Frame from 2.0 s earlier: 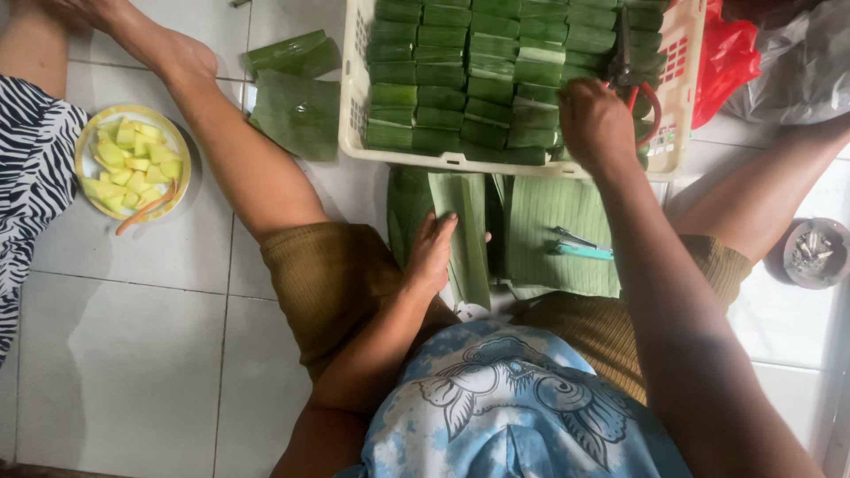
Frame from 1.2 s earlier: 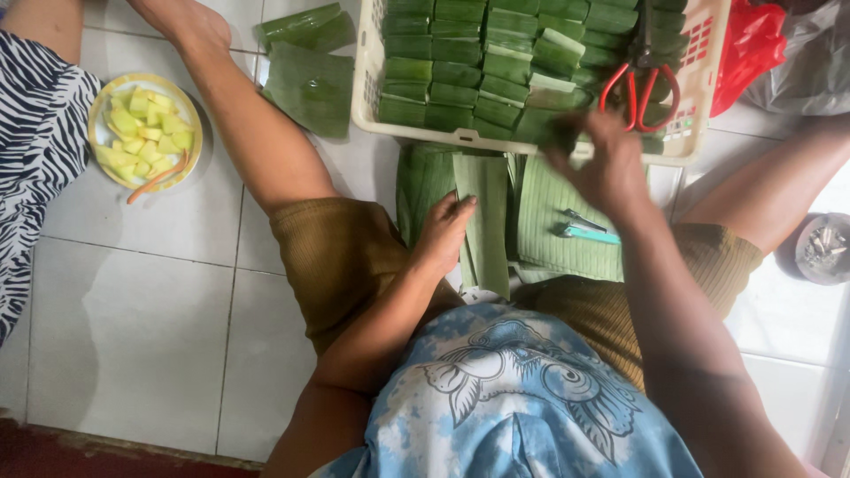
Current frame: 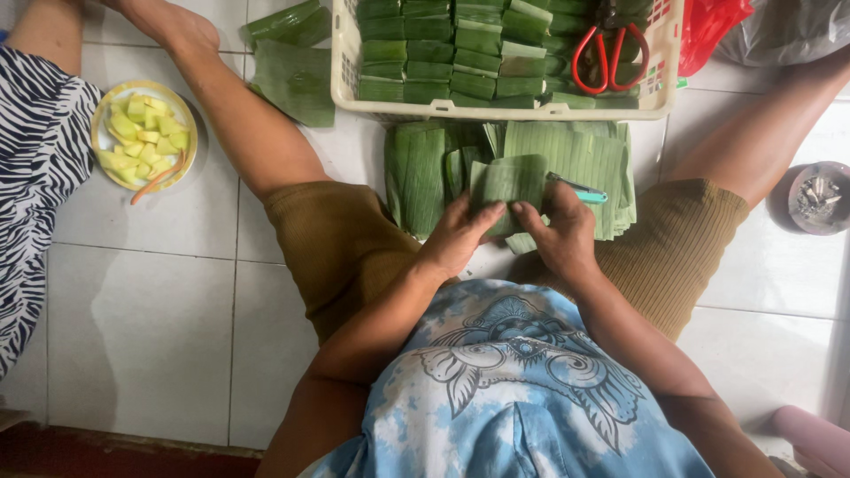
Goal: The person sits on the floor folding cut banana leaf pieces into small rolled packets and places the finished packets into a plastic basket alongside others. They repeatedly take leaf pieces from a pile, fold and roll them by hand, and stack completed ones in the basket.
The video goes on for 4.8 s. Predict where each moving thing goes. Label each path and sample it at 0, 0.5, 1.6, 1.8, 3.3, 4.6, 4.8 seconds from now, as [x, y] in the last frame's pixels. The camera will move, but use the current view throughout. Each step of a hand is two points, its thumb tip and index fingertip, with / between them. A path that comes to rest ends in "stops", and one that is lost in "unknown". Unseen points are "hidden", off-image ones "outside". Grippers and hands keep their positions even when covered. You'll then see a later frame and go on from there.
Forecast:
narrow banana leaf strip: [510, 193] [497, 215] [553, 178] [552, 178] hidden [512, 196] [500, 200]
banana leaf wrapper: [564, 166] [564, 166] [552, 190] [547, 190] [528, 188] [467, 199] [488, 193]
wide banana leaf sheet: hidden hidden hidden hidden [537, 201] [583, 185] [583, 185]
left hand: [492, 204]/[506, 189] [476, 210]/[492, 201] [496, 179]/[494, 173] [501, 179]/[491, 178] [525, 200]/[532, 205] [438, 199]/[450, 195] [447, 201]/[463, 193]
right hand: [514, 209]/[531, 188] [503, 244]/[502, 219] [563, 182]/[564, 171] [563, 182]/[563, 171] [545, 209]/[537, 200] [529, 211]/[529, 196] [512, 214]/[523, 195]

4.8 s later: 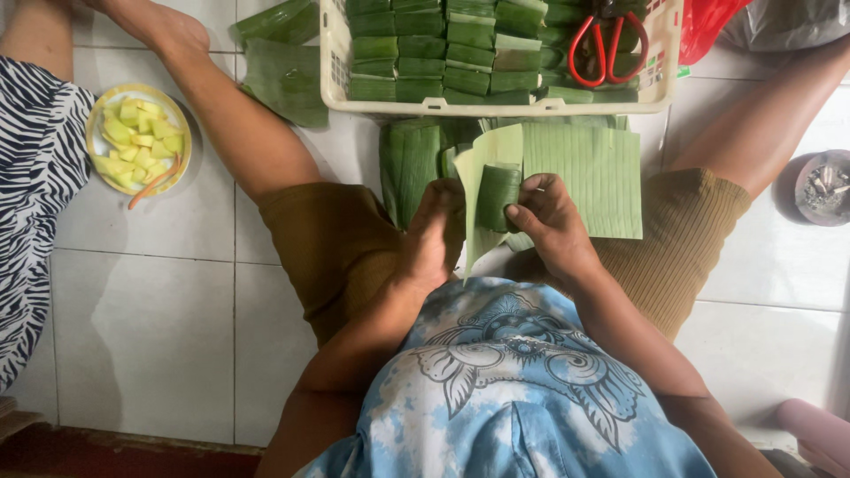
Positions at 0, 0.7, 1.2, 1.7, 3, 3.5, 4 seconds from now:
banana leaf wrapper: [483, 193] [485, 216] [475, 213] [486, 223] [484, 268] stops
left hand: [445, 198]/[460, 190] [495, 218]/[493, 193] [492, 212]/[487, 177] [485, 215]/[479, 183] [477, 223]/[481, 218] [474, 215]/[483, 212] [488, 224]/[481, 220]
right hand: [511, 211]/[521, 190] [506, 217]/[499, 202] [485, 228]/[495, 186] [503, 223]/[507, 193] [494, 232]/[492, 217] [503, 225]/[497, 217] [502, 224]/[505, 211]

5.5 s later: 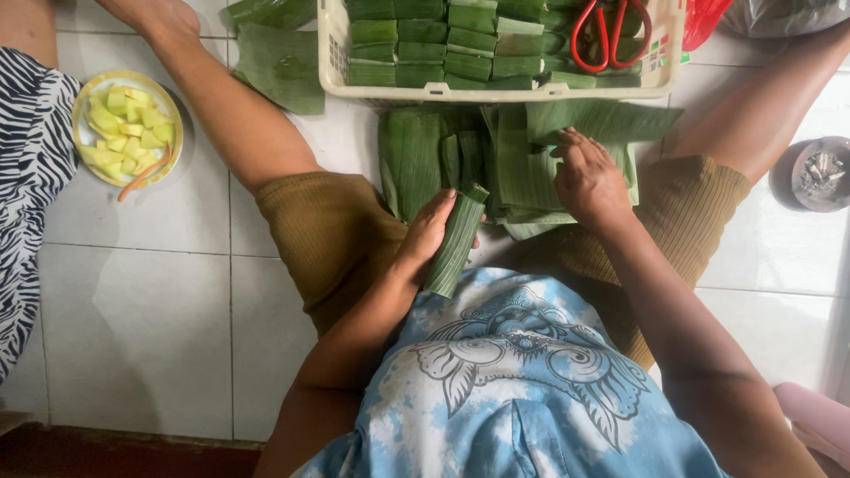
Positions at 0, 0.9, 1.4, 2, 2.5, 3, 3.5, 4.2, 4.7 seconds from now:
teal stapler: hidden [541, 169] [568, 184] [511, 244] [500, 239] [536, 205] [533, 234] [530, 245] [524, 252]
banana leaf wrapper: [456, 242] [451, 241] [452, 243] [453, 268] [454, 273] [468, 241] [486, 199] [499, 261] [500, 273]
wide banana leaf sheet: [598, 126] [579, 135] [562, 167] stops
left hand: [447, 191]/[470, 206] [442, 189]/[467, 207] [446, 190]/[470, 204] [486, 224]/[481, 224] [492, 231]/[482, 228] [477, 195]/[496, 197] [495, 213]/[485, 176] [486, 238]/[499, 219] [490, 246]/[496, 237]
right hand: [562, 161]/[555, 142] [538, 188]/[539, 177] [577, 167]/[561, 134] [491, 266]/[497, 213] [487, 254]/[501, 230] [515, 206]/[519, 170] [513, 232]/[516, 211] [516, 229]/[513, 223] [501, 259]/[505, 239]

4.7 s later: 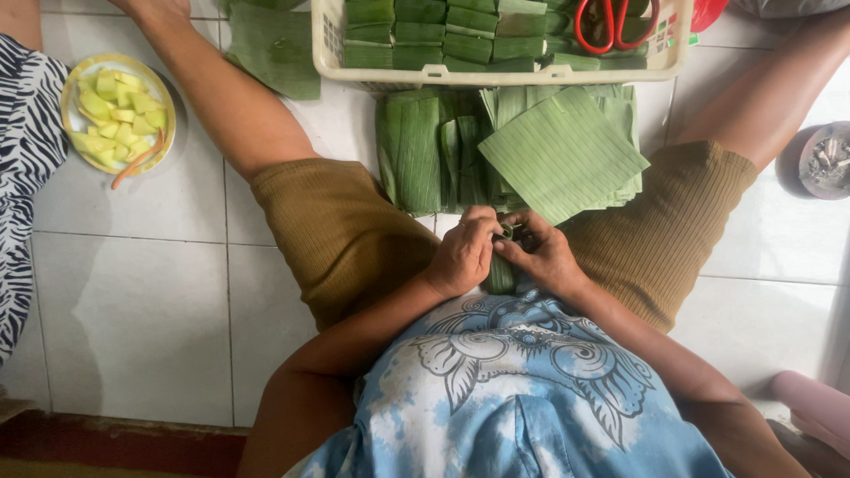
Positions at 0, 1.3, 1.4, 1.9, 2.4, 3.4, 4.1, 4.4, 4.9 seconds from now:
teal stapler: [525, 240] [544, 238] [546, 234] [525, 246] [513, 234] [516, 226] [522, 234] [546, 40] [511, 73]
banana leaf wrapper: [499, 262] [503, 257] [503, 256] [487, 230] [482, 241] [480, 235] [484, 197] outside hidden
left hand: [490, 235]/[496, 225] [508, 235]/[501, 233] [509, 228]/[504, 226] [484, 189]/[494, 199] [492, 207]/[491, 208] [489, 202]/[492, 205] [460, 164]/[456, 144] [432, 167]/[411, 146] [427, 168]/[407, 153]
right hand: [501, 248]/[505, 227] [519, 234]/[521, 223] [519, 227]/[523, 220] [518, 221]/[512, 212] [495, 251]/[508, 202] [509, 233]/[511, 196] [492, 210]/[494, 189] outside [490, 11]/outside

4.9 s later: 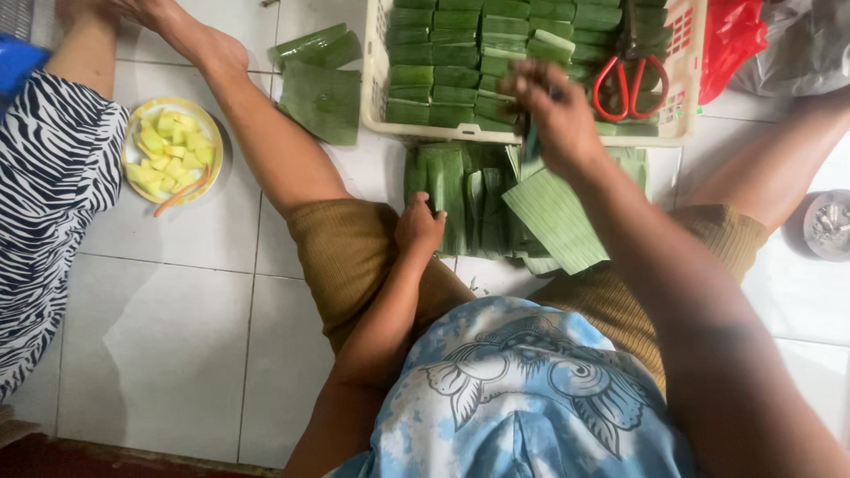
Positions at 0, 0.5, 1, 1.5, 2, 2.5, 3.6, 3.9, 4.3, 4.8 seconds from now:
teal stapler: [533, 133] [530, 250] [548, 255] hidden hidden hidden hidden hidden hidden [558, 273]
narrow banana leaf strip: [442, 195] [475, 205] [505, 211] [491, 211] [482, 213] [487, 215] [499, 239] [512, 229] [510, 227] [518, 243]
small folded leaf packet: hidden [579, 74] [579, 74] [579, 74] [551, 51] [558, 64] [496, 239] hidden hidden hidden
left hand: [444, 211]/[425, 196] [457, 219]/[459, 197] [468, 207]/[458, 190] [486, 205]/[482, 195] [477, 211]/[490, 192] [486, 212]/[485, 188] [496, 216]/[508, 208] [504, 224]/[518, 212] [508, 240]/[514, 228] [494, 235]/[513, 228]
right hand: [517, 80]/[509, 62] [509, 227]/[508, 212] [525, 222]/[521, 217] [515, 218]/[511, 206] [547, 65]/[560, 32] [554, 86]/[571, 60] [523, 265]/[506, 239] [527, 263]/[530, 249] [522, 255]/[535, 231] [525, 261]/[537, 239]

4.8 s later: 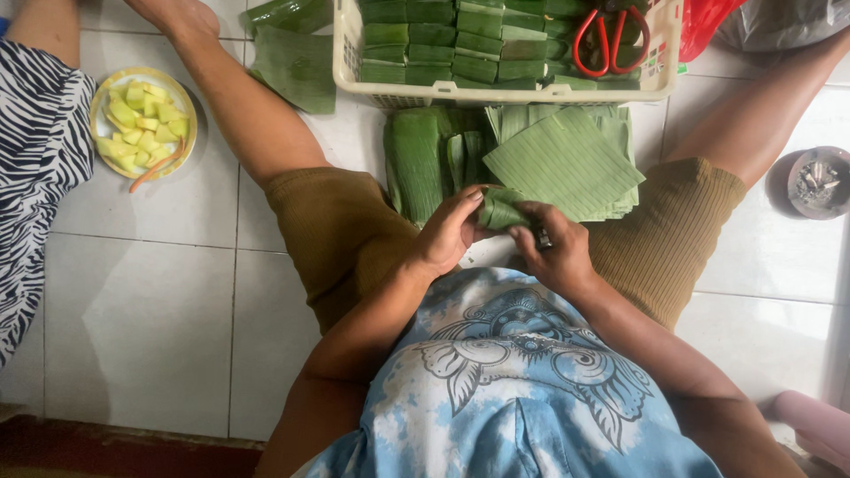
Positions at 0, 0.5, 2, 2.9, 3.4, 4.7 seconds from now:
teal stapler: [543, 239] [529, 247] [532, 238] [526, 226] [525, 229] hidden
wide banana leaf sheet: [564, 165] [564, 165] [512, 203] [480, 204] [495, 219] [493, 259]
narrow banana leaf strip: [502, 210] [499, 245] hidden hidden hidden hidden
left hand: [479, 204]/[497, 196] [505, 248]/[496, 237] [506, 204]/[509, 183] [497, 197]/[498, 186] [487, 212]/[490, 198] [488, 215]/[497, 204]
right hand: [511, 228]/[521, 205] [512, 260]/[511, 231] [517, 205]/[515, 183] [496, 219]/[501, 188] [504, 225]/[506, 197] [505, 218]/[506, 205]

